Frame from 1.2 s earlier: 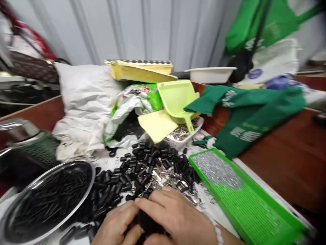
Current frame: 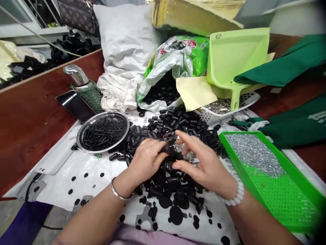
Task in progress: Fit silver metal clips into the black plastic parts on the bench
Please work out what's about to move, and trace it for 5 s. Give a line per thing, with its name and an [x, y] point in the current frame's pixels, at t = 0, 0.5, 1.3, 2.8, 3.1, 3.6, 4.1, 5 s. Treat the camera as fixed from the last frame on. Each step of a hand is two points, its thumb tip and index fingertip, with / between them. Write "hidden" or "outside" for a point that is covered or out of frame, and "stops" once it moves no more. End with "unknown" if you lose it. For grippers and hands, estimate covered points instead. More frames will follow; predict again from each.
black plastic disc with metal clip: [172, 148] [171, 166] stops
left hand: [165, 150]/[167, 147] [161, 147]/[161, 142] [114, 166]/[114, 163] [115, 176]/[120, 174] [117, 177]/[121, 172] [125, 168]/[130, 165] [128, 162]/[133, 160] [120, 162]/[124, 166]
right hand: [174, 160]/[176, 131] [219, 136]/[226, 110] [229, 148]/[230, 118] [185, 157]/[181, 139] [189, 147]/[185, 134] [195, 144]/[190, 131] [194, 146]/[190, 133] [191, 139]/[193, 141]

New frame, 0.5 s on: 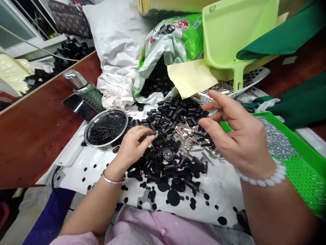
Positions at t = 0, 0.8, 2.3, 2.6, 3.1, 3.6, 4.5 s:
left hand: [154, 137]/[155, 133] [115, 158]/[117, 156] [117, 166]/[122, 165] [119, 167]/[123, 163] [126, 160]/[130, 157] [128, 154]/[133, 153] [121, 154]/[125, 158]
right hand: [200, 120]/[208, 92] [205, 130]/[207, 99] [176, 144]/[171, 128] [181, 135]/[177, 123] [188, 132]/[182, 120] [187, 134]/[182, 122] [188, 128]/[191, 130]

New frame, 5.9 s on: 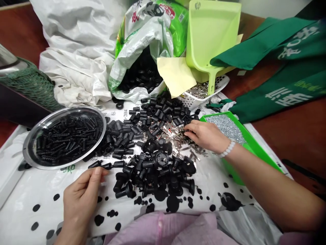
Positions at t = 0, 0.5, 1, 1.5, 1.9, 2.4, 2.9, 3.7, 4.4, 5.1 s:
silver metal clip: hidden [177, 132] [173, 130] [164, 157] [172, 153] [184, 143] [180, 142] [175, 139] [156, 153] [154, 163]
round black plastic disc: hidden hidden hidden hidden hidden hidden hidden [149, 141] [144, 155] [150, 164]
left hand: [102, 169]/[104, 170] [94, 176]/[95, 174] [122, 166]/[128, 169] [158, 162]/[161, 157] [162, 156]/[161, 159] [154, 93]/[154, 92] [151, 88]/[151, 90] [143, 141]/[145, 139] [137, 150]/[150, 145] [150, 163]/[154, 150]
right hand: [186, 132]/[185, 131] [182, 137]/[182, 137] [178, 131]/[175, 131] [173, 159]/[167, 155] [182, 157]/[175, 151] [199, 147]/[193, 140] unknown

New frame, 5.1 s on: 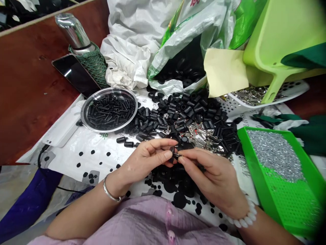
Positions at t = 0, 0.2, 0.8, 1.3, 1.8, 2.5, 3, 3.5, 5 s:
silver metal clip: [176, 155] [173, 155] [173, 155] [173, 154] [170, 158] [171, 159] [170, 161] [165, 159] [149, 158]
round black plastic disc: [172, 154] [170, 156] [168, 157] [170, 154] [167, 158] [168, 160] [167, 163] [162, 160] [156, 161]
left hand: [173, 153]/[179, 143] [172, 152]/[176, 147] [169, 150]/[173, 155] [162, 156]/[173, 156] [160, 157]/[161, 162] [162, 158]/[165, 161] [161, 160]/[166, 160] [159, 156]/[163, 164] [138, 157]/[138, 146]
right hand: [183, 159]/[178, 157] [179, 158]/[173, 155] [175, 157]/[170, 160] [170, 163]/[168, 148] [167, 168]/[163, 149] [166, 169]/[165, 150] [165, 170]/[165, 152] [174, 166]/[171, 156] [163, 162]/[161, 162]

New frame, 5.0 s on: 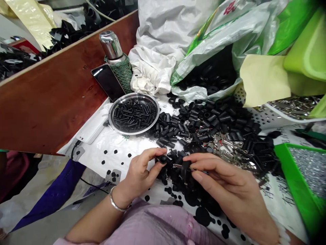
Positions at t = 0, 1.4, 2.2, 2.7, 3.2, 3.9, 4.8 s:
round black plastic disc: [186, 170] [184, 167] [182, 165] [185, 166] [189, 168] hidden hidden
silver metal clip: hidden hidden hidden hidden hidden [241, 146] [236, 152]
left hand: [162, 163]/[163, 152] [176, 167]/[180, 159] [179, 166]/[182, 159] [181, 167]/[184, 161] [186, 171]/[188, 162] [188, 167]/[192, 149] [183, 161]/[188, 153]
right hand: [194, 173]/[192, 172] [189, 177]/[180, 158] [188, 178]/[179, 154] [188, 177]/[184, 155] [191, 185]/[191, 157] [242, 151]/[239, 143] [251, 155]/[245, 153]

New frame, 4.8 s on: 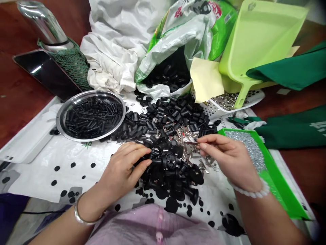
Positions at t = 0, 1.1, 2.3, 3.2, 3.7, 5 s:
silver metal clip: [192, 143] [167, 165] [195, 148] [171, 170] hidden hidden
round black plastic disc: hidden hidden [167, 121] [161, 168] [164, 173] [168, 175]
left hand: [148, 160]/[152, 152] [151, 158]/[152, 155] [166, 120]/[166, 117] [159, 179]/[170, 157] [169, 182]/[173, 173] [160, 172]/[160, 179]
right hand: [201, 144]/[197, 142] [180, 170]/[174, 164] [207, 151]/[202, 148] [176, 183]/[170, 176] [174, 178]/[166, 177] [169, 183]/[157, 163]

